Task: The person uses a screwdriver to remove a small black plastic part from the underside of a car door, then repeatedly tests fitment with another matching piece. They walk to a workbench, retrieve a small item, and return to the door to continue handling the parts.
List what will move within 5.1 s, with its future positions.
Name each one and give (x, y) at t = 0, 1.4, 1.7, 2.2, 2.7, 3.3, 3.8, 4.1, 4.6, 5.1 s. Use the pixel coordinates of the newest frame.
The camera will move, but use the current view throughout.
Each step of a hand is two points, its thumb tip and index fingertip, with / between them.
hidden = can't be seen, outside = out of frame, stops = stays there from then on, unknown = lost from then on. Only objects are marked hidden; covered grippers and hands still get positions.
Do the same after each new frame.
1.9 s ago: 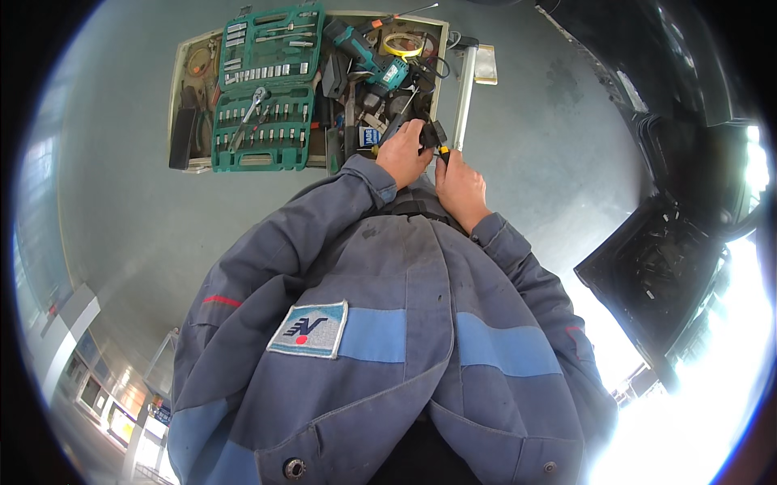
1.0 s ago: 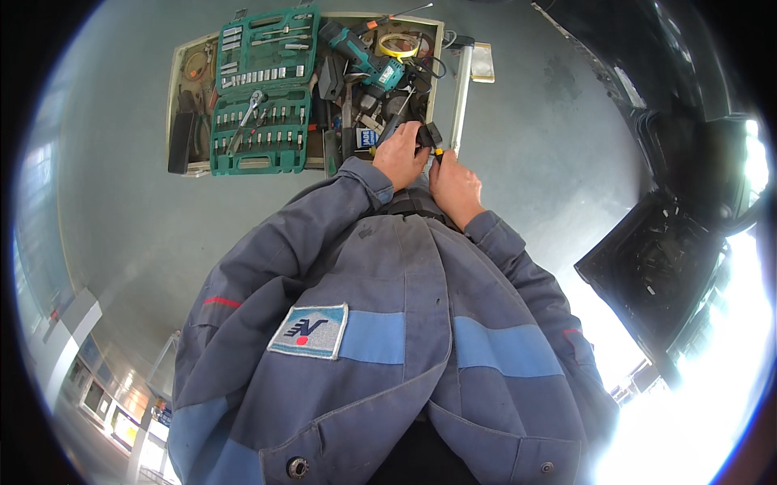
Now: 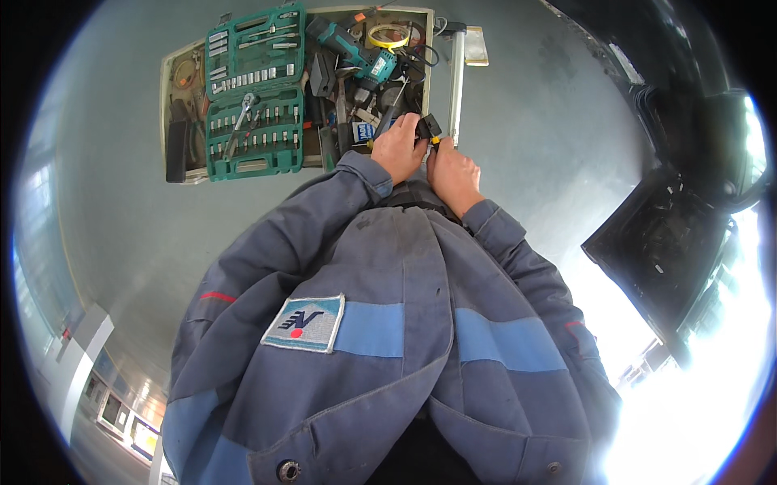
yellow and black handled tool: (435, 142) (434, 142) (433, 148) (431, 145) (434, 146) (434, 131) (362, 91) (362, 91) (362, 91) hidden
black rectangular block: (421, 129) (424, 132) (421, 124) (420, 124) (414, 119) (362, 119) (360, 138) (400, 134) (485, 189) (592, 178)
black grooved rectangular block: (431, 125) (434, 127) (430, 121) (429, 121) (423, 115) (371, 109) (372, 124) (452, 133) (543, 193) (584, 191)
left hand: (423, 140)/(418, 121) (430, 139)/(422, 112) (432, 130)/(426, 105) (431, 127)/(421, 105) (418, 105)/(411, 102) (350, 99)/(357, 93) (349, 124)/(355, 104) (388, 137)/(399, 107) (481, 196)/(484, 188) (593, 184)/(591, 179)
right hand: (435, 153)/(446, 153) (432, 153)/(441, 153) (433, 160)/(441, 159) (431, 158)/(439, 157) (435, 158)/(445, 155) (426, 141)/(435, 142) (385, 132)/(387, 110) (442, 141)/(454, 119) (538, 199)/(543, 188) (586, 192)/(578, 189)

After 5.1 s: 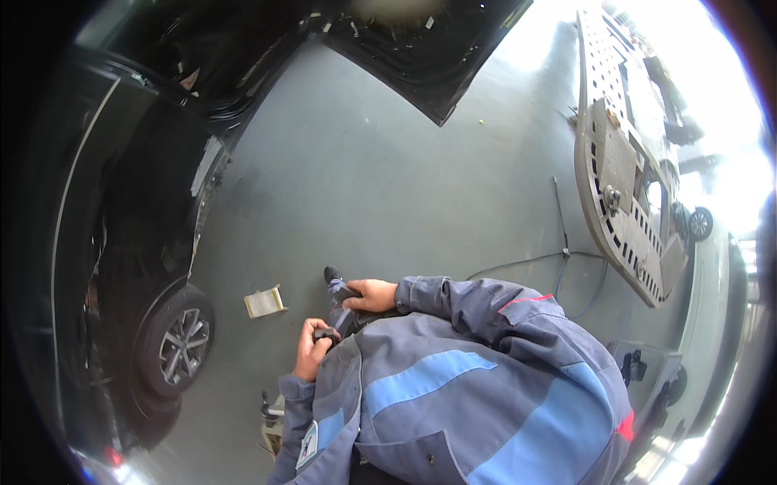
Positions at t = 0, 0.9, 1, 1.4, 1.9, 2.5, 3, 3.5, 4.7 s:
black rectangular block: (325, 336) (406, 100) (414, 81) (411, 40) (421, 30) (429, 31) stops
black grooved rectangular block: (347, 295) (435, 100) (453, 83) (510, 45) (511, 36) (508, 33) (507, 32) (508, 31) (512, 27)
left hand: (330, 335)/(327, 327) (422, 84)/(423, 95) (428, 65)/(431, 76) (427, 32)/(429, 40) (440, 27)/(440, 34) (447, 30)/(446, 38) stops
right hand: (346, 305)/(349, 296) (436, 101)/(428, 108) (459, 82)/(450, 89) (511, 43)/(504, 45) (511, 34)/(505, 34) (510, 30)/(503, 31) (510, 30)/(503, 31) (514, 29)/(505, 30) (515, 26)/(509, 26)

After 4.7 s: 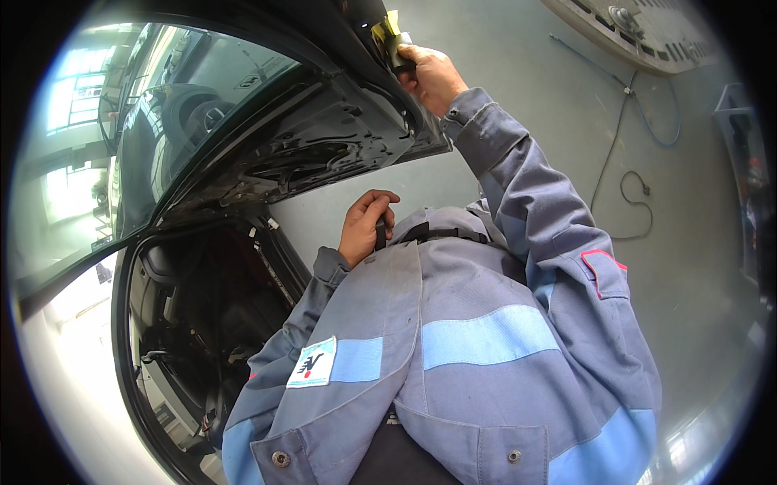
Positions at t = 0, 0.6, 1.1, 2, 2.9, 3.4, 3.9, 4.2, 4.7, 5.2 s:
black rectangular block: (380, 233) (379, 232) (376, 230) (377, 229) (376, 231) (372, 232) (368, 233) (363, 233) (358, 232) (351, 225)
black grooved rectangular block: (401, 53) (398, 50) (397, 47) (394, 43) (393, 43) (393, 41) (433, 63) (446, 99) (447, 123) (448, 122)
right hand: (401, 47)/(395, 55) (400, 47)/(390, 52) (400, 44)/(387, 47) (398, 38)/(386, 41) (401, 38)/(389, 39) (403, 38)/(383, 37) (442, 64)/(423, 53) (455, 101)/(437, 90) (458, 122)/(436, 117) (460, 120)/(436, 114)

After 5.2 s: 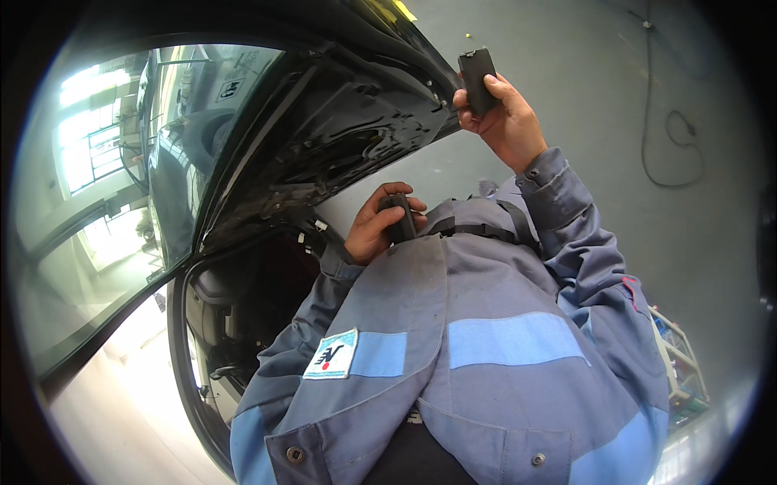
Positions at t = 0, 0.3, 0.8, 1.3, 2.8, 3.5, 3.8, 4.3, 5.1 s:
black rectangular block: (397, 217) (395, 189) (424, 166) (424, 177) (444, 184) (439, 185) (411, 185) (391, 188) (384, 192)
black grooved rectangular block: (480, 81) (487, 90) (487, 150) (501, 162) (507, 165) (491, 175) (505, 105) (465, 64) (423, 13)
left hand: (399, 209)/(409, 190) (396, 182)/(407, 158) (424, 177)/(429, 151) (428, 197)/(445, 169) (469, 197)/(453, 180) (465, 198)/(451, 185) (435, 193)/(423, 180) (412, 192)/(401, 185) (403, 194)/(394, 184)
right hand: (493, 77)/(463, 76) (506, 80)/(471, 84) (512, 156)/(481, 123) (534, 150)/(486, 151) (535, 154)/(497, 153) (494, 184)/(486, 156) (503, 112)/(503, 84) (483, 54)/(475, 49) (409, 2)/(403, 0)

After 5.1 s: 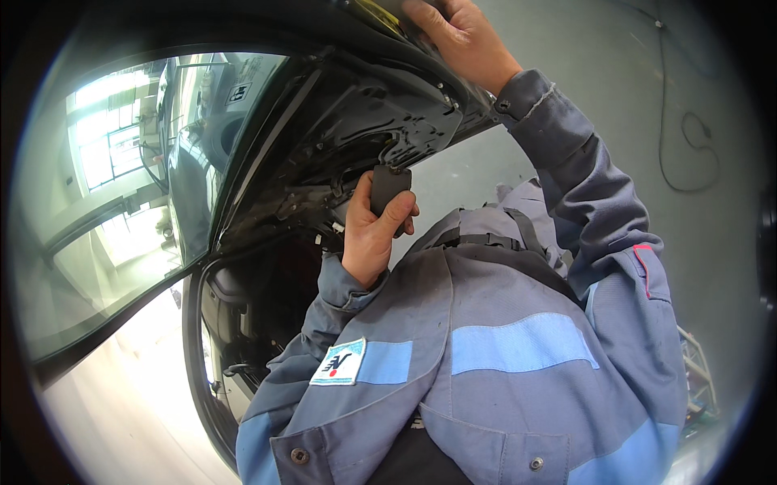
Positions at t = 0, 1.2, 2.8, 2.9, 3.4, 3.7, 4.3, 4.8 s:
black rectangular block: (390, 192) (395, 184) (391, 177) (391, 176) (392, 178) (388, 182) (401, 164) (438, 156)
black grooved rectangular block: (422, 15) (412, 14) (425, 20) (425, 19) (428, 22) (443, 29) (489, 109) (494, 174)
left hand: (408, 194)/(401, 184) (415, 188)/(407, 177) (409, 176)/(403, 175) (409, 175)/(402, 175) (410, 177)/(403, 175) (405, 180)/(398, 180) (411, 165)/(414, 153) (448, 178)/(448, 144)
right hand: (408, 5)/(404, 3) outside (417, 13)/(424, 20) (418, 13)/(425, 20) (421, 18)/(430, 22) (440, 26)/(451, 32) (495, 119)/(483, 108) (507, 195)/(509, 158)

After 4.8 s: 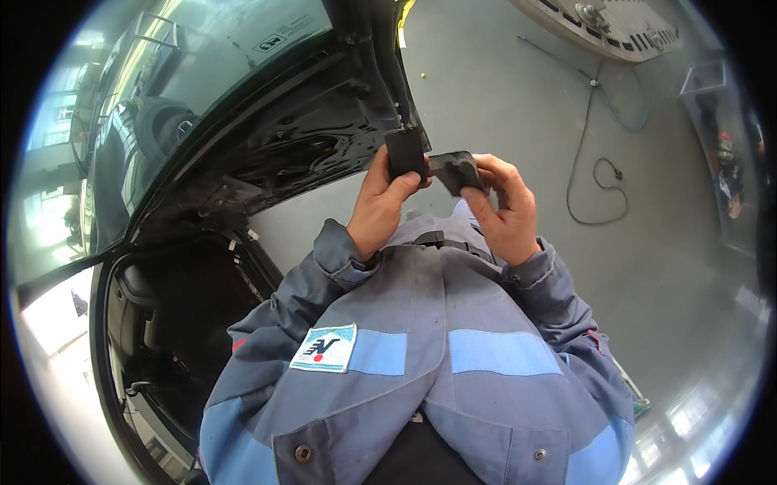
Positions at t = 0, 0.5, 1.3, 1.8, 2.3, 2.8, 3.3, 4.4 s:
black rectangular block: (406, 155) (403, 139) (393, 169) (396, 162) (403, 155) (426, 143) (423, 146) (431, 141)
black grooved rectangular block: (458, 172) (419, 161) (417, 182) (421, 173) (426, 168) (445, 160) (437, 147) (442, 150)
yellow tape strip: (404, 19) (404, 19) (410, 23) (428, 61) (453, 85) (481, 126) (501, 124) (460, 144)
left hand: (412, 174)/(415, 146) (426, 163)/(425, 143) (422, 183)/(416, 166) (428, 174)/(421, 158) (433, 168)/(424, 153) (453, 159)/(440, 144) (450, 143)/(434, 135) (461, 147)/(434, 127)
right hand: (465, 191)/(473, 160) (463, 79)/(461, 68) (428, 26)/(425, 22) (462, 88)/(461, 85) (493, 114)/(493, 111) (503, 106)/(501, 105) (511, 102)/(509, 96) (476, 144)/(474, 136)

